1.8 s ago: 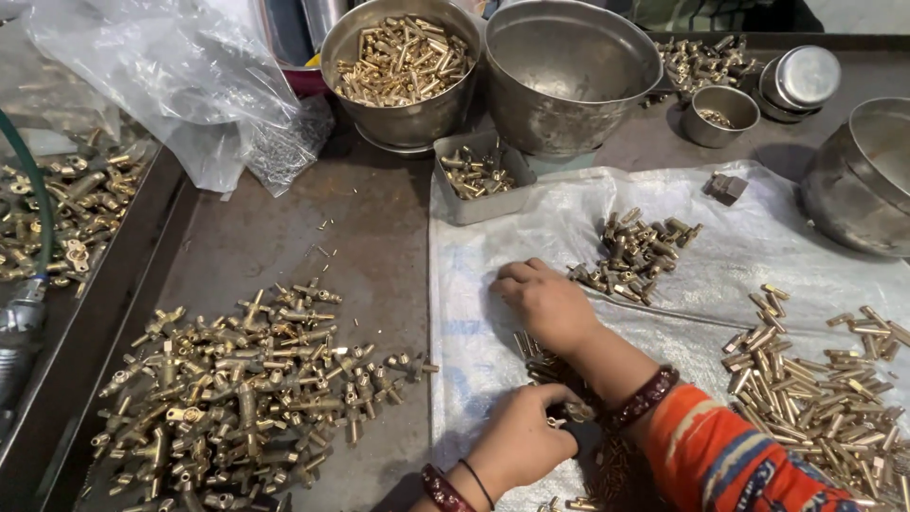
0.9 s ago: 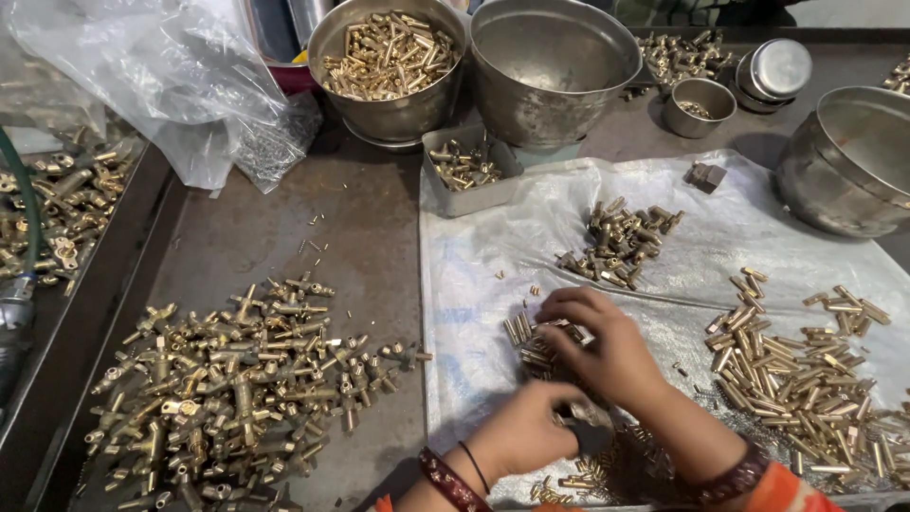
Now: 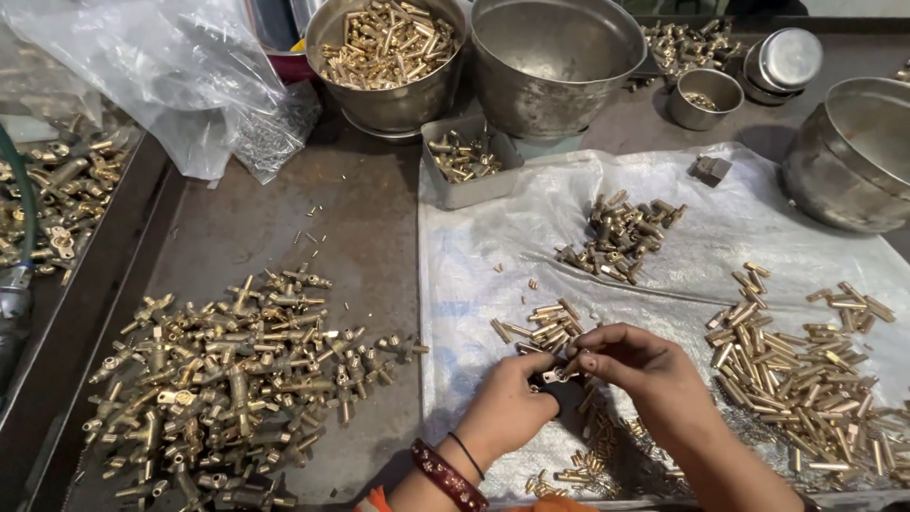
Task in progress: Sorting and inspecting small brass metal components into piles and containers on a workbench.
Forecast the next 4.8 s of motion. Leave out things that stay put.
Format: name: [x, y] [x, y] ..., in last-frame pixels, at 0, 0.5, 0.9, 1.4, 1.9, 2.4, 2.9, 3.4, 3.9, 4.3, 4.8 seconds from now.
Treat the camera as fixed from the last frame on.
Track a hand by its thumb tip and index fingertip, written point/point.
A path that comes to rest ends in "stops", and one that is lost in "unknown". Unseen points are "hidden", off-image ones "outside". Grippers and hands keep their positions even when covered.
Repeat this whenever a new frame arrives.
brass valve body: [560, 371] [545, 413] [526, 390] [521, 377] [521, 383] [531, 388] [543, 378] [526, 405] [251, 325] hidden hidden
brass valve body: hidden hidden hidden hidden hidden hidden [611, 267] [556, 329] [557, 343] [558, 354] [559, 366]
left hand: [556, 398]/[564, 369] [573, 407]/[584, 401] [539, 351]/[558, 357] [522, 333]/[543, 359] [517, 341]/[542, 352] [532, 348]/[553, 366] [570, 398]/[573, 397] [545, 371]/[557, 349] [278, 333]/[273, 294] [331, 351]/[329, 289] [567, 391]/[580, 377]
right hand: [592, 361]/[585, 346] [582, 380]/[580, 361] [584, 298]/[573, 287] [544, 286]/[545, 276] [555, 372]/[548, 349] [570, 348]/[572, 336] [610, 277]/[608, 251] [579, 328]/[579, 307] [680, 348]/[683, 325] [668, 359]/[663, 334] [660, 412]/[638, 376]

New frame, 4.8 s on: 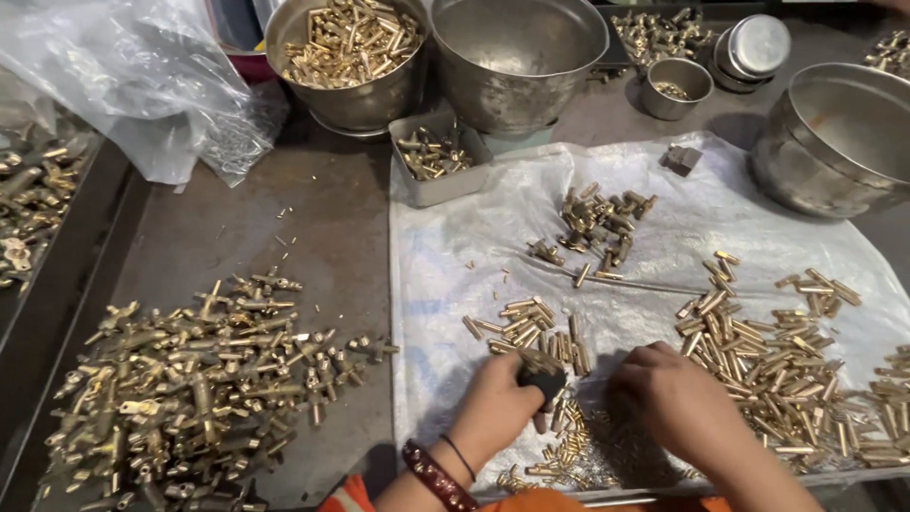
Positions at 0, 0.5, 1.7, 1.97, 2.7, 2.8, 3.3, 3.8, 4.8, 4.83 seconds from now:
brass valve body: [537, 364] [535, 354] [542, 353] [552, 366] [549, 389] [544, 385] [527, 368] [516, 371] hidden hidden
left hand: [546, 388]/[559, 375] [539, 381]/[553, 349] [533, 389]/[548, 345] [549, 396]/[550, 359] [544, 376]/[560, 385] [541, 369]/[558, 380] [523, 338]/[542, 363] [503, 336]/[524, 354] [229, 351]/[172, 324] [259, 347]/[207, 320]
right hand: [638, 407]/[617, 372] [611, 394]/[613, 368] [590, 345]/[581, 332] [588, 352]/[573, 346] [568, 307]/[555, 291] [540, 297]/[529, 281] [516, 279]/[515, 265] [540, 369]/[536, 352] [643, 264]/[648, 238] [639, 263]/[644, 236]

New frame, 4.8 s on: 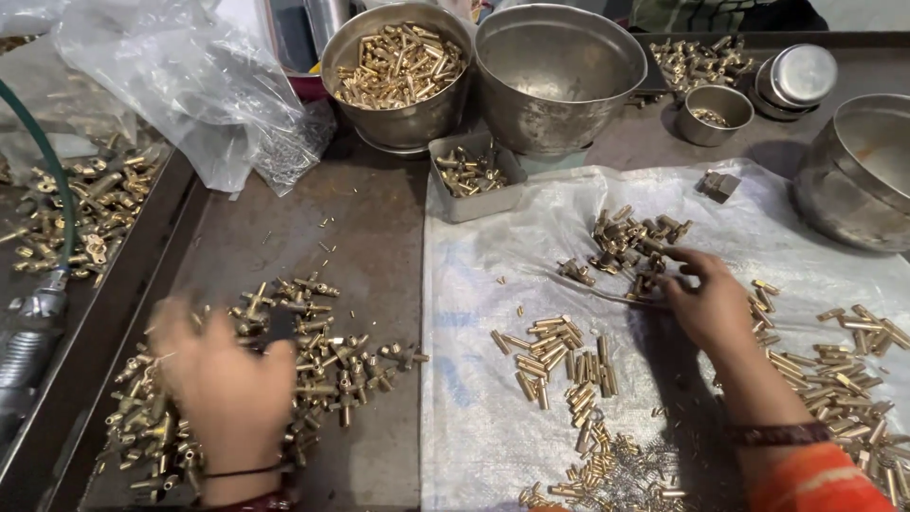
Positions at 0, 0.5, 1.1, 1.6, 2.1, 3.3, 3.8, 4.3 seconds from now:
brass valve body: [648, 282] [579, 362] [570, 375] [574, 371] [581, 377] [574, 377] [582, 378] [571, 366]
left hand: [288, 342]/[242, 313] [590, 400]/[575, 350] [577, 395]/[581, 369] [575, 396]/[591, 375] [571, 408]/[571, 369] [570, 407]/[574, 367] [572, 404]/[588, 368] [573, 388]/[576, 357]
right hand: [664, 282]/[670, 255] [608, 355]/[603, 332] [668, 404]/[674, 381] [616, 391]/[603, 374] [615, 391]/[609, 369] [611, 392]/[607, 376] [603, 386]/[604, 366] [637, 299]/[635, 281]

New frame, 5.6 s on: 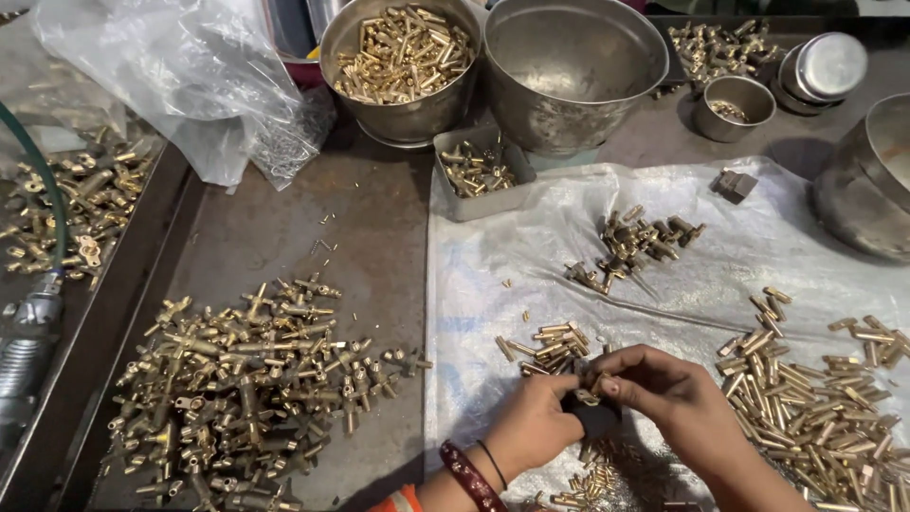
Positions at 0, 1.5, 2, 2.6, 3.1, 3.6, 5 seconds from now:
brass valve body: [587, 394] [532, 381] hidden hidden hidden hidden hidden
brass valve body: [584, 276] [584, 276] [584, 274] [528, 338] [551, 355] [571, 389] [550, 406]
left hand: [596, 426]/[598, 405] [520, 358]/[534, 365] [520, 351]/[527, 375] [537, 352]/[548, 345] [553, 385]/[560, 352] [580, 412]/[593, 394] [577, 382]/[577, 397]
right hand: [613, 387]/[603, 374] [546, 378]/[544, 361] [585, 284]/[594, 265] [577, 365]/[571, 343] [579, 356]/[575, 339] [571, 326]/[566, 307] [579, 395]/[565, 375]

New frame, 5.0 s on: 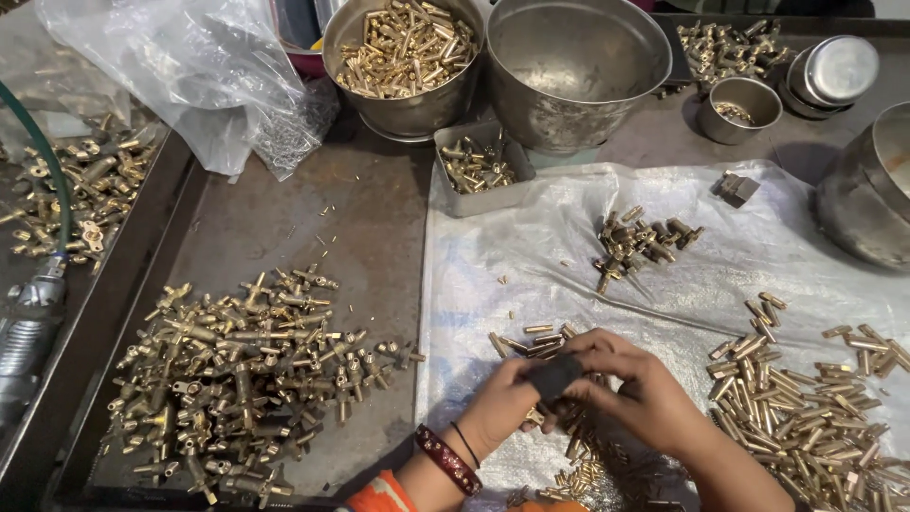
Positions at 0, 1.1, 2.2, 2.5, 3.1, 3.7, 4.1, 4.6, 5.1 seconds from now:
brass valve body: [542, 405] [528, 386] hidden hidden hidden hidden hidden hidden hidden
brass valve body: hidden [616, 271] [597, 279] [522, 367] [525, 353] [579, 363] [615, 369] [542, 374] [551, 367]
left hand: [570, 382]/[570, 397] [524, 334]/[543, 359] [541, 360]/[558, 354] [526, 339]/[539, 335] [537, 368]/[550, 345] [579, 511]/[585, 488] [627, 388]/[626, 391] [551, 379]/[564, 365] [556, 386]/[576, 373]
right hand: [571, 395]/[558, 375] [560, 381]/[559, 361] [600, 286]/[607, 270] [583, 354]/[583, 344] [683, 441]/[659, 400] [659, 503]/[653, 491] [690, 417]/[662, 392] [598, 443]/[592, 376] [670, 339]/[668, 317]

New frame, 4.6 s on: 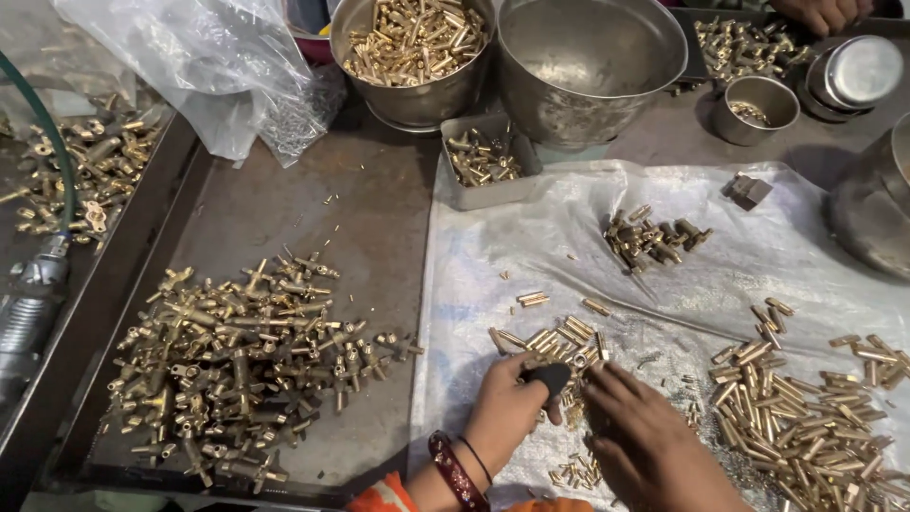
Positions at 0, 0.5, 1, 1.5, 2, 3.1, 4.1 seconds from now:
brass valve body: [540, 373] [549, 365] [557, 377] [555, 376] [504, 330] [552, 366] [550, 394]
small brass pin: [596, 306] [596, 306] [596, 306] [596, 306] [602, 307] [570, 346] hidden
left hand: [549, 378]/[562, 365] [553, 385]/[574, 373] [562, 400]/[577, 372] [562, 399]/[577, 376] [528, 346]/[539, 326] [555, 397]/[563, 382] [565, 379]/[570, 396]
right hand: [593, 445]/[590, 377] [671, 344]/[670, 322] [587, 383]/[586, 359] [576, 386]/[574, 375] [609, 294]/[609, 281] [585, 353]/[582, 343] [574, 397]/[572, 369]

